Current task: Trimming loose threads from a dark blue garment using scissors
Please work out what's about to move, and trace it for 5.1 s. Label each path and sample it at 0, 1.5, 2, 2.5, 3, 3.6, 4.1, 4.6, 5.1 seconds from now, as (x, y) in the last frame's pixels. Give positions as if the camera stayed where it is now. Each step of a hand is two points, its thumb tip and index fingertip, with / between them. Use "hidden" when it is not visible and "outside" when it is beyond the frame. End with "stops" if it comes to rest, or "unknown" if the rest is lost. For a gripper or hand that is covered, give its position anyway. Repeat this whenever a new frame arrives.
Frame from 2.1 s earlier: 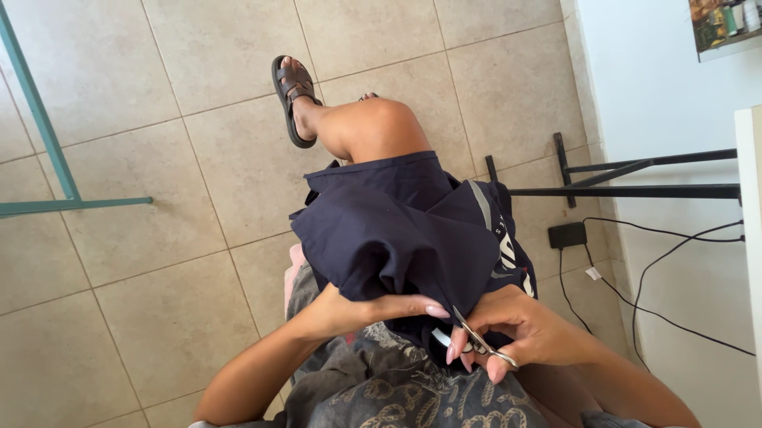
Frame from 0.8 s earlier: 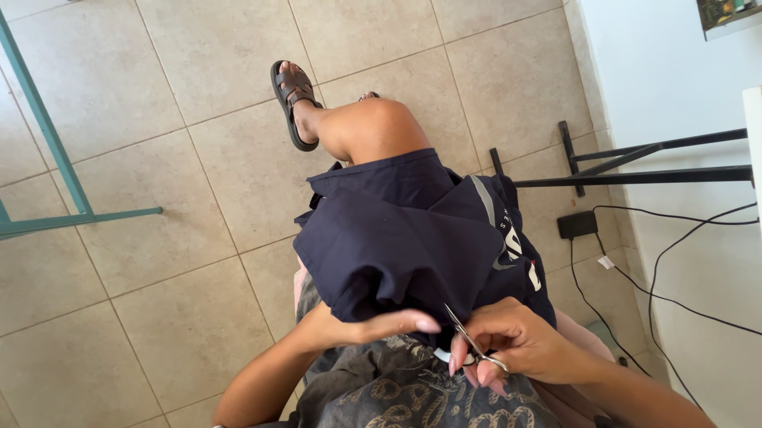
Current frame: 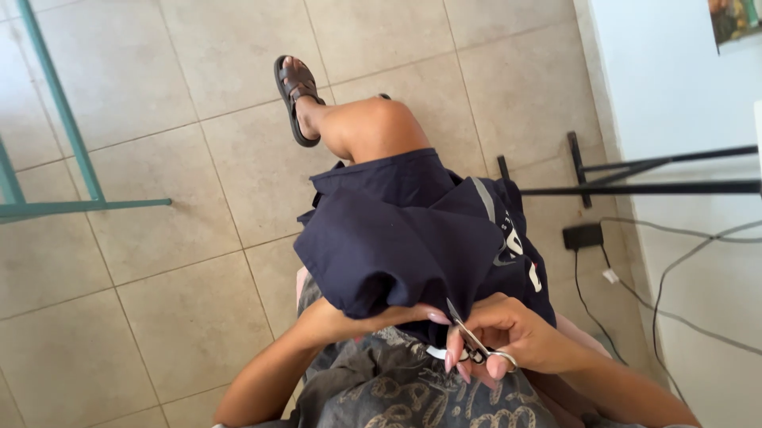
dark blue garment: (411, 241) (381, 358) (382, 350) (386, 347) (387, 358) (380, 399) (374, 411) (370, 424) outside
small metal scissors: (474, 339) outside outside outside outside outside outside outside outside
left hand: (438, 316)/(441, 303) (443, 425)/(439, 404) (442, 417)/(433, 399) (443, 422)/(443, 400) outside/(455, 424) outside outside outside outside
right hand: (494, 371)/(452, 363) outside outside outside outside outside outside outside outside

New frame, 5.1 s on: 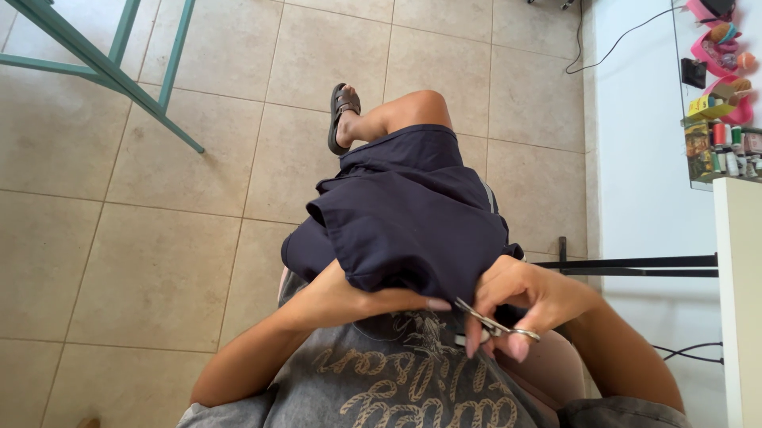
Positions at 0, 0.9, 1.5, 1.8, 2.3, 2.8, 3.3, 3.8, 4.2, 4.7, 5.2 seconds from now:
small metal scissors: (491, 323) (481, 329) (484, 326) (486, 330) (477, 331) (469, 327) (467, 329) (481, 324) (480, 338) (480, 339) (471, 338)
left hand: (444, 310)/(441, 282) (440, 315)/(427, 296) (433, 297)/(426, 289) (430, 300)/(428, 280) (436, 315)/(426, 282) (442, 313)/(436, 274) (443, 319)/(434, 294) (432, 303)/(422, 258) (434, 312)/(427, 268) (438, 322)/(436, 303) (439, 326)/(436, 286)
right hand: (520, 357)/(470, 354) (493, 372)/(464, 351) (503, 365)/(465, 349) (509, 369)/(466, 353) (489, 375)/(455, 353) (474, 363)/(457, 353) (479, 364)/(451, 349) (503, 360)/(463, 348) (504, 373)/(467, 366) (501, 378)/(464, 363) (484, 377)/(459, 362)

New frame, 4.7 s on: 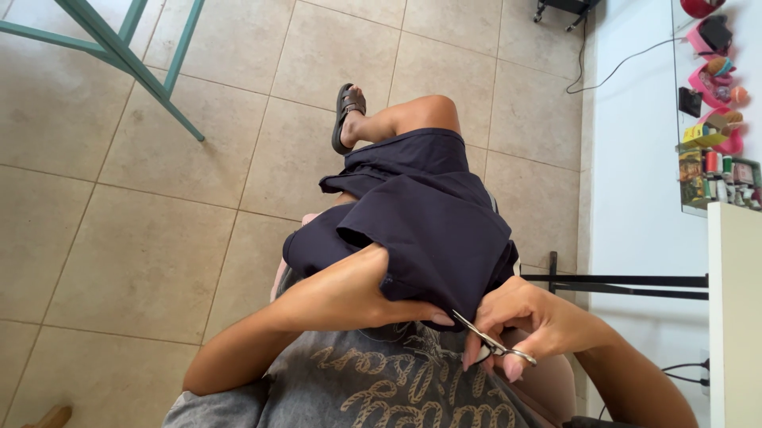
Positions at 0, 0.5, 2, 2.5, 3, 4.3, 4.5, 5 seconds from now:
small metal scissors: (488, 340) (477, 339) (479, 341) (485, 343) (488, 349) (471, 345) (478, 329) (479, 325)
left hand: (450, 320)/(447, 302) (449, 324)/(445, 286) (443, 316)/(368, 275) (447, 320)/(374, 274) (448, 323)/(373, 281) (440, 344)/(387, 308) (448, 339)/(399, 307) (427, 300)/(427, 294)
right hand: (510, 379)/(469, 364) (491, 378)/(461, 363) (494, 374)/(462, 365) (509, 378)/(465, 368) (512, 384)/(468, 375) (487, 385)/(457, 368) (496, 363)/(463, 357) (504, 362)/(467, 352)

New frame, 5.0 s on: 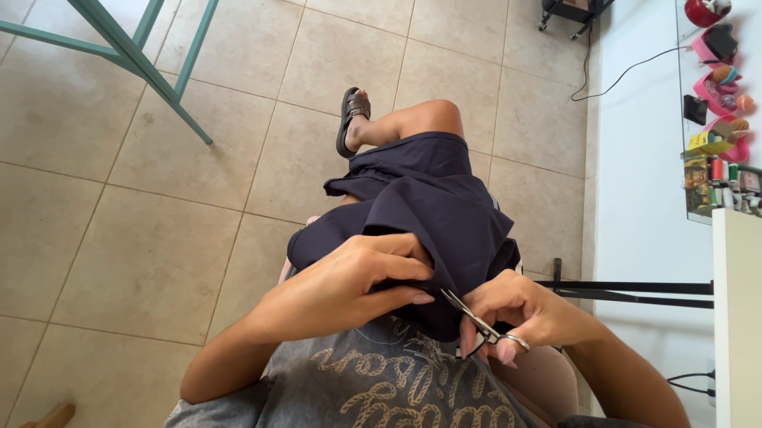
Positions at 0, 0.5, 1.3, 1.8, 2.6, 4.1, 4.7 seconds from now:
dark blue garment: (419, 218) (418, 217) (419, 219) (421, 219) (425, 220) (456, 239) (469, 244)
small metal scissors: (481, 325) (486, 336) (482, 332) (475, 333) (483, 337) (485, 372) (481, 357)
left hand: (430, 297)/(430, 292) (434, 309)/(432, 290) (444, 313)/(434, 306) (444, 315)/(435, 312) (444, 319)/(436, 316) (451, 333)/(447, 324) (453, 323)/(449, 326)
right hand: (505, 360)/(469, 352) (515, 369)/(473, 368) (504, 363)/(467, 359) (479, 368)/(458, 358) (510, 370)/(467, 367) (494, 417)/(474, 389) (506, 417)/(480, 382)

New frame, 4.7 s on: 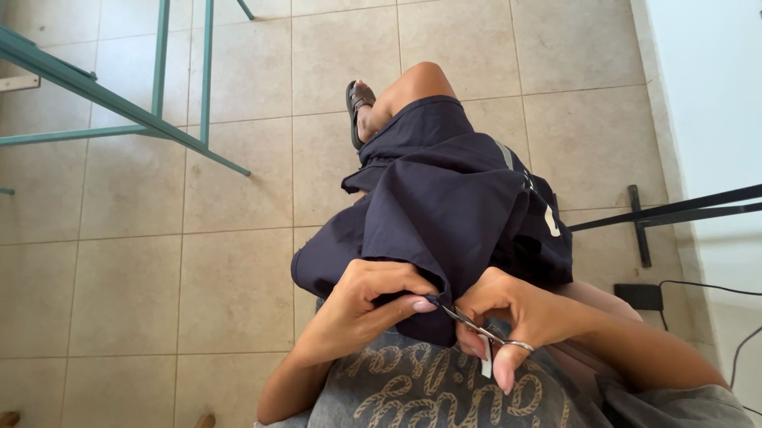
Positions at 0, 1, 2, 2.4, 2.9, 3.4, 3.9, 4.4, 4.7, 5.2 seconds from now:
dark blue garment: (438, 216) (452, 215) (446, 213) (447, 214) (445, 217) (441, 216) (413, 216) (431, 211) (432, 203) (421, 207)
small metal scissors: (479, 329) (485, 336) (472, 324) (475, 329) (485, 337) (477, 328) (498, 258) (484, 278) (499, 248) (500, 260)
left hand: (434, 301)/(438, 305) (431, 294)/(429, 297) (433, 302)/(430, 301) (434, 310)/(433, 306) (437, 318)/(436, 319) (435, 308)/(426, 317) (444, 302)/(444, 293) (429, 268)/(424, 282) (451, 281)/(415, 275) (443, 261)/(435, 275)
right hand: (503, 388)/(489, 353) (506, 392)/(487, 363) (456, 375)/(478, 352) (469, 385)/(474, 355) (500, 395)/(478, 360) (469, 383)/(472, 345) (468, 284)/(445, 234) (450, 299)/(455, 286) (463, 255)/(472, 252) (462, 262)/(468, 256)

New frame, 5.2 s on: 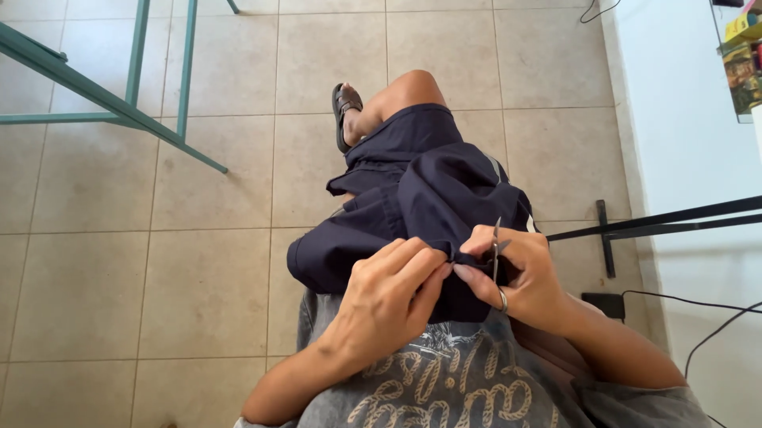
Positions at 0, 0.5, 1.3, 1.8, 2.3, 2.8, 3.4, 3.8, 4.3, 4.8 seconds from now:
dark blue garment: (423, 208) (419, 208) (417, 201) (423, 204) (426, 206) (429, 205) (428, 207) (429, 208) (439, 206) (441, 205)
small metal scissors: (497, 264) (500, 277) (550, 273) (480, 322) (488, 318) (478, 326) (469, 320) (463, 313) stops
left hand: (444, 263)/(435, 276) (447, 275)/(446, 279) (446, 280)/(442, 286) (447, 278)/(449, 282) (450, 290)/(454, 287) (444, 279)/(449, 285) (435, 277)/(449, 282) stops
right hand: (459, 265)/(465, 258) (463, 280)/(475, 285) (491, 325)/(514, 271) (489, 384)/(448, 332) (467, 371)/(464, 332) (478, 381)/(443, 336) (455, 361)/(447, 329) (439, 350)/(450, 344) (457, 364)/(446, 345) (440, 363)/(442, 338)

